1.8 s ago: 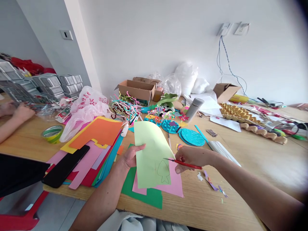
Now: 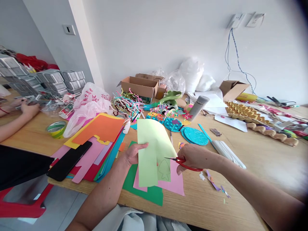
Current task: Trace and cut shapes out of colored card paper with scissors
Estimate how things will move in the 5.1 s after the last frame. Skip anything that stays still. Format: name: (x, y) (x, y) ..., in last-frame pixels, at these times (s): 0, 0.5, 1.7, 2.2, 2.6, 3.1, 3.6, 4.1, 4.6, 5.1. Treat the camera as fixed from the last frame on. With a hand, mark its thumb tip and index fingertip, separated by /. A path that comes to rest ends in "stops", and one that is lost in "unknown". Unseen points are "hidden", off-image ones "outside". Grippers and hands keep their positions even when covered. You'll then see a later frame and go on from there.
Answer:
red-handled scissors: (183, 163) (182, 164) (181, 163) (178, 165) (177, 163) (175, 164) stops
right hand: (174, 173)/(190, 167) (174, 173)/(189, 167) (171, 172)/(189, 164) (170, 175)/(188, 167) (166, 174)/(185, 168) (165, 174)/(184, 168) (164, 174)/(182, 167) (166, 174)/(183, 168) (166, 174)/(183, 167) (162, 174)/(179, 166)

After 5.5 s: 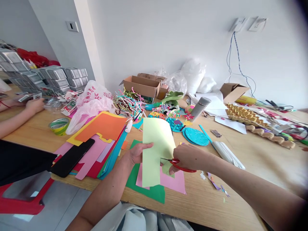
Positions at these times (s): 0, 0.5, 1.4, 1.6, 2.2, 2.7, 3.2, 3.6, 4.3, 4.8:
red-handled scissors: (177, 164) (188, 163) (178, 172) (186, 170) (197, 153) (192, 148) (201, 156) (202, 162) (199, 188) (192, 187)
light green card sheet: (156, 148) (154, 146) (145, 140) (145, 140) (162, 138) (137, 130) (98, 119) (98, 124) (102, 125) (102, 125)
left hand: (153, 144)/(162, 146) (150, 141)/(159, 142) (142, 133)/(152, 130) (142, 134)/(151, 130) (152, 141)/(155, 136) (122, 130)/(122, 128) (89, 116)/(89, 114) (94, 121)/(93, 119) (121, 132)/(120, 128) (163, 169)/(168, 164)
right hand: (167, 173)/(182, 165) (178, 171)/(192, 168) (175, 170)/(178, 172) (178, 162)/(181, 166) (183, 149)/(187, 149) (180, 141)/(185, 144) (186, 150)/(189, 150) (188, 157)/(190, 157) (194, 181)/(196, 180) (189, 185)/(188, 180)

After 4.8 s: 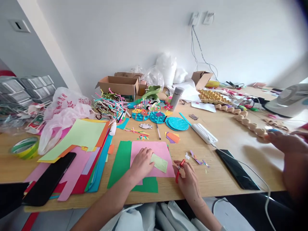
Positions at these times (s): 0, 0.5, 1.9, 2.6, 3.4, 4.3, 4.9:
red-handled scissors: (179, 171) (168, 166) (176, 145) (166, 139) (181, 133) (190, 142) (176, 132)
small light green card piece: (159, 163) (158, 162) (168, 133) (170, 131) stops
pink card sheet: (153, 157) (153, 157) (153, 157) (153, 157) (157, 154) (148, 129) (150, 137)
left hand: (152, 162)/(156, 156) (152, 164)/(155, 153) (152, 163)/(153, 163) (150, 162)/(153, 163) (177, 191)/(173, 201) (140, 134)/(139, 126) (140, 137)/(141, 131)
right hand: (176, 169)/(175, 165) (169, 168)/(167, 165) (175, 142)/(175, 143) (167, 140)/(166, 140) (169, 135)/(173, 135) (181, 139)/(179, 140) (165, 132)/(170, 131)

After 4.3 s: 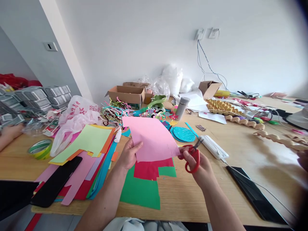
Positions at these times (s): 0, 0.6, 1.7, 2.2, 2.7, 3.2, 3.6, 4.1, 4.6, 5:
red-handled scissors: (193, 155) (179, 143) (171, 155) (165, 161) stops
pink card sheet: (151, 139) (153, 147) (136, 132) (137, 133) (140, 134) (140, 134) (141, 135) (143, 136) stops
left hand: (143, 143)/(142, 135) (143, 146)/(145, 140) (131, 138)/(131, 134) (133, 139)/(132, 134) (135, 139)/(136, 136) (135, 140)/(137, 137) (137, 140)/(138, 137) (137, 141)/(138, 138) stops
right hand: (184, 151)/(182, 152) (168, 143)/(173, 142) (164, 149)/(166, 156) (155, 160)/(162, 165) stops

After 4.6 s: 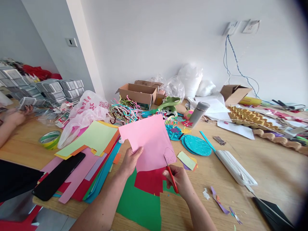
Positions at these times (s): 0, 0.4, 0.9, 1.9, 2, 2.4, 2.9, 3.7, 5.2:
red-handled scissors: (171, 175) (171, 175) (171, 174) (172, 173) (172, 172) (173, 172) (172, 172) (204, 190) (203, 186)
pink card sheet: (149, 142) (149, 143) (150, 143) (152, 145) (152, 145) (153, 146) (153, 146) (150, 146) (157, 157)
left hand: (143, 148)/(144, 144) (144, 148)/(145, 143) (145, 148)/(146, 144) (146, 150)/(148, 147) (147, 150)/(148, 146) (148, 151)/(150, 147) (148, 151)/(150, 147) (144, 149)/(145, 145) (150, 159)/(153, 156)
right hand: (160, 171)/(168, 178) (160, 171)/(169, 178) (160, 169)/(167, 177) (161, 169)/(168, 176) (162, 168)/(168, 177) (164, 167)/(169, 177) (164, 167)/(169, 177) (189, 193)/(197, 194) (189, 195)/(211, 192)

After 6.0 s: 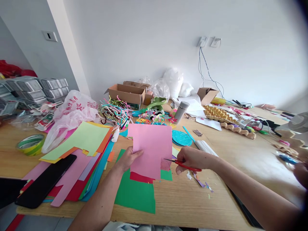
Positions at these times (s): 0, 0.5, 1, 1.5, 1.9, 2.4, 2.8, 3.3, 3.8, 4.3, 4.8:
red-handled scissors: (183, 165) (180, 166) (180, 166) (180, 167) (179, 168) (178, 167) (176, 165) (176, 165) (176, 165) (178, 171) (159, 163)
pink card sheet: (151, 150) (151, 150) (151, 150) (152, 150) (152, 150) (152, 150) (150, 149) (151, 149) (151, 149) (142, 139) (139, 137)
small pink card piece: hidden hidden hidden hidden hidden hidden hidden hidden (166, 165) (162, 168) (162, 172)
left hand: (144, 151)/(147, 149) (145, 152)/(147, 150) (145, 152)/(147, 150) (146, 152)/(148, 151) (145, 152)/(147, 150) (146, 152)/(147, 151) (145, 151)/(146, 149) (145, 151)/(146, 150) (145, 151)/(146, 150) (138, 145)/(139, 141) (136, 143)/(136, 139)
right hand: (174, 172)/(188, 169) (172, 174)/(186, 169) (171, 174)/(186, 167) (170, 174)/(186, 171) (170, 174)/(183, 171) (170, 172)/(182, 171) (168, 171)/(179, 169) (168, 171)/(179, 169) (167, 169)/(178, 170) (171, 167)/(171, 167) (161, 165)/(159, 161)

